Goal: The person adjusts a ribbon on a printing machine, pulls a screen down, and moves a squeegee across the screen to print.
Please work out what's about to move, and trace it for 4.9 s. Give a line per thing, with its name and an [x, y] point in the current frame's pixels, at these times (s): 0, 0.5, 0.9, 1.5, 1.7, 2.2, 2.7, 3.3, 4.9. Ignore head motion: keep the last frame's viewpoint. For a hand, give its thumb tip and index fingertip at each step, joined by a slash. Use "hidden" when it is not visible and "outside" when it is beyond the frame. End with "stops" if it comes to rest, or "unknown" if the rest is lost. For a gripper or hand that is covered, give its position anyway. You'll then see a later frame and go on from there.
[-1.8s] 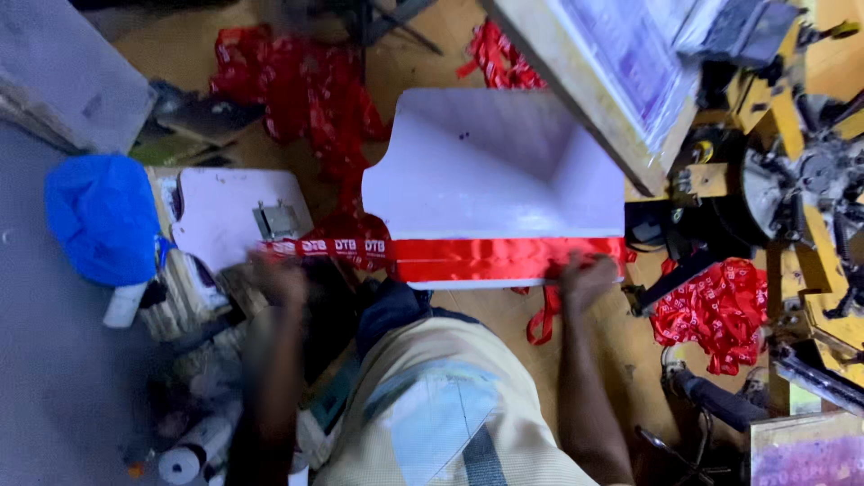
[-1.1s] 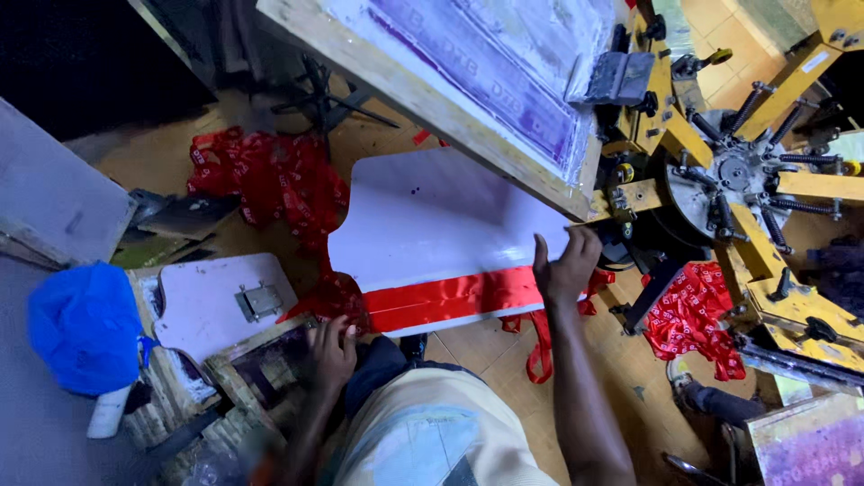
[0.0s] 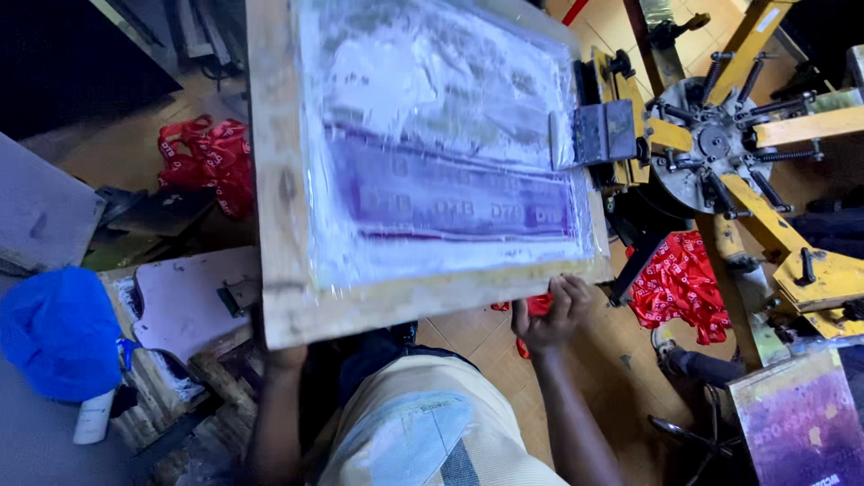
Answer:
wooden-framed printing screen: [439, 155] [431, 204] [424, 225] [421, 222] [425, 231] [418, 224] [429, 219] [427, 219] [439, 223]
dark-handled squeegee: [597, 135] [597, 135] [554, 195] [515, 236] [484, 261] [511, 242] [362, 261] [407, 257] [215, 275]
left hand: [272, 289]/[298, 287] [283, 303]/[291, 309] [301, 325]/[306, 337] [319, 314]/[323, 320] [319, 311]/[325, 320] [318, 312]/[328, 322] [322, 308]/[327, 311] [325, 310]/[328, 324] [333, 314]/[333, 319]
right hand: [524, 294]/[551, 281] [541, 328]/[549, 316] [573, 178]/[598, 174] [530, 236]/[544, 231] [511, 266]/[515, 252] [542, 256]/[552, 248] [428, 288]/[435, 278] [476, 267]/[486, 263] [371, 300]/[373, 286]

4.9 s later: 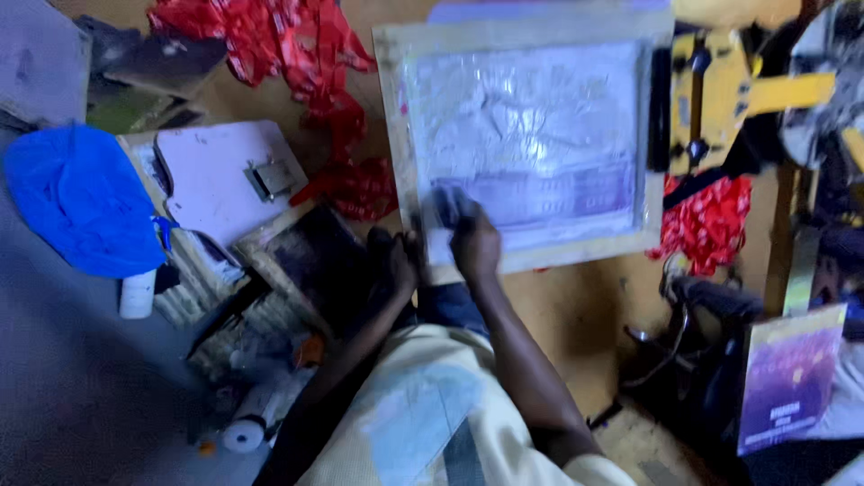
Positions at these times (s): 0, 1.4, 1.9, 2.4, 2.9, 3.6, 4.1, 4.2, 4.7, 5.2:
wooden-framed printing screen: [527, 146] [650, 184] [852, 191] [826, 179] outside stops
dark-handled squeegee: [452, 208] outside outside outside outside outside outside outside hidden hidden
red satin ribbon: hidden hidden hidden [719, 313] [719, 313] [652, 258] [710, 288] [803, 319] [716, 297] [584, 272]
left hand: [410, 229]/[408, 235] [428, 260]/[420, 291] [431, 244]/[425, 263] [411, 230]/[422, 230] [436, 234]/[446, 233] [443, 235]/[442, 233] [454, 236]/[455, 238] [459, 238]/[459, 233] [306, 249]/[303, 248] [241, 275]/[251, 266]
right hand: [466, 224]/[470, 210] [606, 263]/[609, 262] [656, 297]/[667, 274] [680, 263]/[694, 240] [727, 235]/[728, 238] [677, 203]/[658, 202] [686, 212]/[692, 212] [732, 229]/[735, 228] [732, 216]/[733, 222] [652, 208]/[658, 213]

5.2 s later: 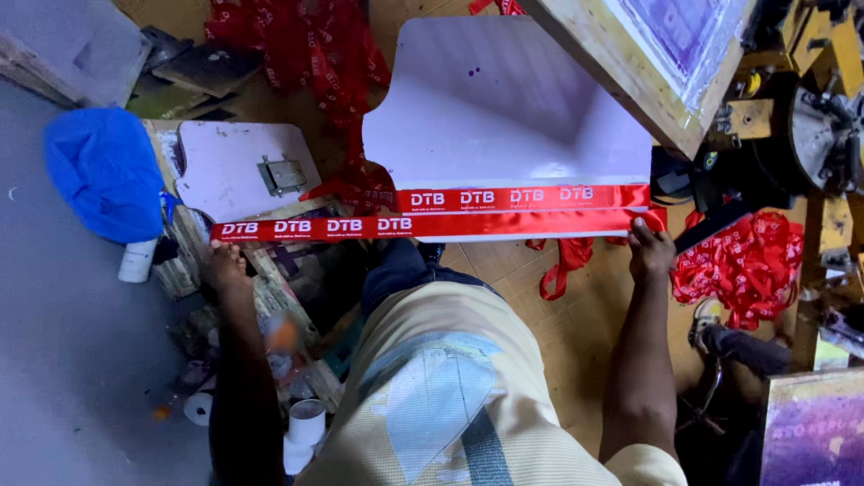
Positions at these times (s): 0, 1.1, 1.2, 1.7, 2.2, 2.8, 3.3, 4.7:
red satin ribbon: [445, 225] [444, 219] [447, 218] [442, 217] [445, 219] [460, 218] [476, 212] [512, 179]
red satin ribbon: [520, 197] [520, 197] [520, 197] [520, 197] [520, 197] [520, 197] [520, 197] [504, 188]
left hand: [200, 244]/[208, 235] [207, 218]/[215, 221] [209, 213]/[225, 218] [218, 220]/[226, 220] [215, 230]/[227, 226] [234, 219]/[237, 220] [424, 232]/[429, 221] [401, 198]/[399, 196]
right hand: [639, 219]/[646, 225] [634, 212]/[642, 221] [635, 211]/[643, 220] [638, 212]/[646, 222] [641, 211]/[648, 222] [639, 205]/[651, 220] [490, 234]/[499, 220] [610, 165]/[635, 140]

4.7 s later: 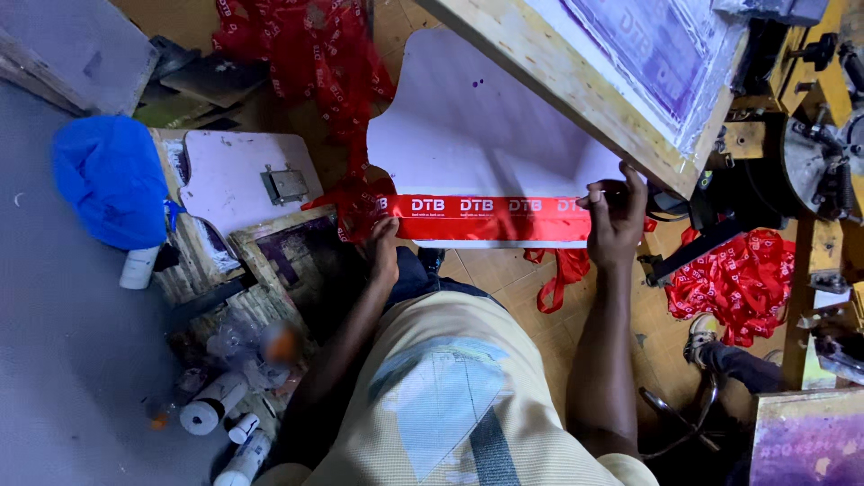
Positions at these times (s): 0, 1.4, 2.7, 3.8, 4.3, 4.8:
red satin ribbon: [499, 207] [498, 228] [440, 213] [444, 216] [447, 217] [476, 209]
left hand: [398, 215]/[396, 212] [294, 217]/[292, 219] [201, 215]/[214, 208] [220, 219]/[220, 211] [227, 223]/[232, 221] [438, 231]/[438, 210]
right hand: [601, 190]/[625, 167] [706, 253]/[704, 246] [639, 216]/[645, 225] [642, 220]/[650, 234] [637, 219]/[651, 237] [499, 224]/[510, 220]

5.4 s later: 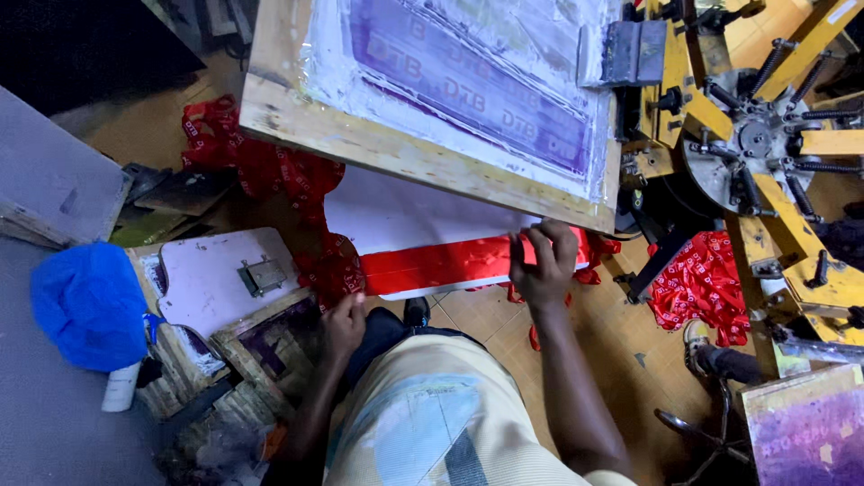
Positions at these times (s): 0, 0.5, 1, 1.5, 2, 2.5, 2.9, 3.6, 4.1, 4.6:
wooden-framed printing screen: [459, 70] [462, 89] [446, 169] [433, 229] [432, 230] [421, 227] [414, 225] [413, 211] [402, 200] [405, 206]
dark-handled squeegee: [625, 54] [625, 54] [625, 54] [560, 173] [473, 175] [430, 212] [536, 242] [540, 243] [370, 265] [449, 242]
left hand: [364, 297]/[366, 294] [355, 295]/[373, 305] [312, 303]/[317, 306] [328, 319]/[334, 318] [340, 309]/[339, 307] [338, 305]/[339, 302] [335, 306]/[340, 305] [341, 312]/[344, 310] stops
right hand: [515, 233]/[526, 226] [522, 223]/[536, 217] [559, 319]/[548, 301] [583, 164]/[608, 168] [478, 176]/[484, 167] [464, 206]/[453, 195] [558, 254]/[565, 240] [560, 253]/[570, 249] [415, 289]/[420, 277] [482, 263]/[487, 264]

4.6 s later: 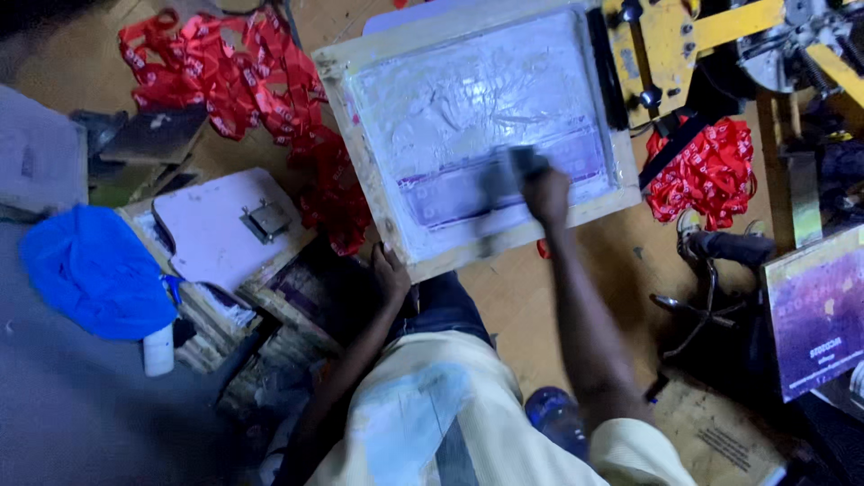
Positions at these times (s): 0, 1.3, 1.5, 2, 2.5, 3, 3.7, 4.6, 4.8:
wooden-framed printing screen: [479, 131] [480, 126] [484, 131] [483, 127] [489, 124] [510, 82] [564, 21] [496, 10] [478, 21]
dark-handled squeegee: [520, 166] [394, 216] [448, 199] [593, 103] [611, 95] outside stops
left hand: [387, 245]/[385, 244] [372, 250]/[381, 254] [386, 239]/[388, 243] [382, 241]/[385, 244] [390, 250]/[396, 264] [425, 231]/[412, 280] [378, 218]/[373, 223] [399, 208]/[404, 216] [400, 218]/[404, 224]
right hand: [527, 183]/[531, 183] [402, 227]/[412, 212] [457, 215]/[468, 201] [589, 106]/[604, 93] [585, 128]/[598, 112] [555, 258]/[563, 242] [619, 205]/[635, 185] [669, 162]/[674, 154] [666, 167]/[672, 155]

